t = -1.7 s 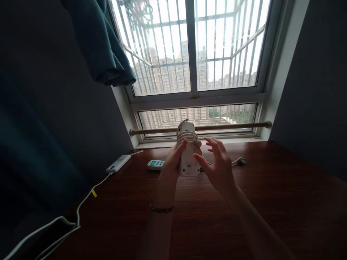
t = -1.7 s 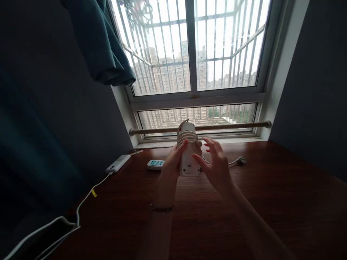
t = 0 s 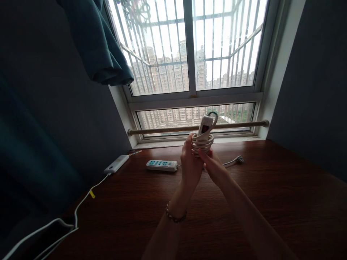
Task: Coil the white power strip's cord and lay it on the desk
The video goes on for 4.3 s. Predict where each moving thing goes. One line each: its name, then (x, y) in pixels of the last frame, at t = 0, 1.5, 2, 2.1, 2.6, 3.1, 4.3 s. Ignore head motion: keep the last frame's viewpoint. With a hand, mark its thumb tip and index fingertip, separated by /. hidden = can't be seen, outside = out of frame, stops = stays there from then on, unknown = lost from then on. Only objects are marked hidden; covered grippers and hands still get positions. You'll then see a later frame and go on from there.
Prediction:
white power strip with cord: (202, 141) (194, 143) (186, 139) (187, 140) (200, 141) (203, 143) (200, 160)
left hand: (206, 152)/(192, 134) (196, 153)/(194, 145) (184, 139)/(194, 145) unknown

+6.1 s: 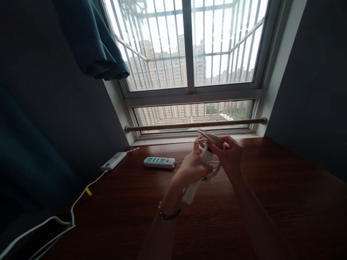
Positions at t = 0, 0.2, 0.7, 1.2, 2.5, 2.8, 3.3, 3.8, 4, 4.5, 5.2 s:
white power strip with cord: (198, 173) (199, 171) (203, 180) (208, 218) (199, 214) (203, 179) (196, 185) (206, 188) (203, 185) (200, 170) (195, 178)
left hand: (211, 167)/(204, 140) (215, 168)/(200, 137) (201, 165)/(194, 141) unknown
right hand: (208, 142)/(213, 140) (216, 136)/(220, 139) (212, 140)/(217, 142) (194, 174)/(198, 164) (242, 129)/(234, 129) (234, 139)/(233, 123) (194, 163)/(195, 132) (195, 162)/(193, 151) (193, 164)/(200, 155) (193, 156)/(198, 131) (200, 146)/(208, 133)

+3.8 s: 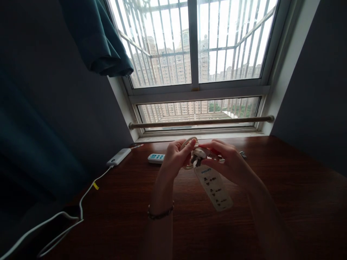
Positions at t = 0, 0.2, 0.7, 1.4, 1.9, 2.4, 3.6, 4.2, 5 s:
white power strip with cord: (213, 186) (210, 183) (207, 167) (201, 176) (206, 177) (220, 202) (193, 180) (156, 182) (173, 174)
left hand: (197, 141)/(192, 154) (198, 141)/(195, 151) (203, 152)/(201, 145) (208, 154)/(205, 134) (201, 146)/(199, 131) (210, 156)/(208, 127) (209, 182)/(205, 161) (171, 189)/(177, 173) (186, 180)/(191, 168)
right hand: (202, 159)/(200, 149) (200, 162)/(206, 152) (199, 154)/(205, 129) (206, 144)/(214, 130) (207, 147)/(212, 131) (214, 147)/(221, 132) (246, 131)/(251, 125) (226, 157)/(229, 152) (234, 174)/(236, 172)

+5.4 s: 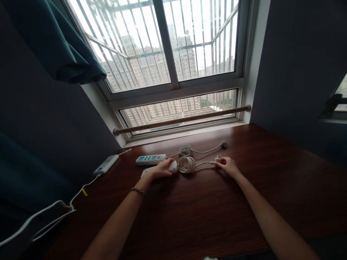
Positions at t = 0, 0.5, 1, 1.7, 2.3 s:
left hand: (171, 174)/(175, 163) (171, 175)/(175, 165) (180, 175)/(177, 157) (184, 186)/(187, 182) (183, 185)/(186, 182)
right hand: (215, 163)/(219, 162) (218, 160)/(223, 167) (220, 159)/(225, 167) (226, 155)/(225, 161) (226, 154)/(225, 161)

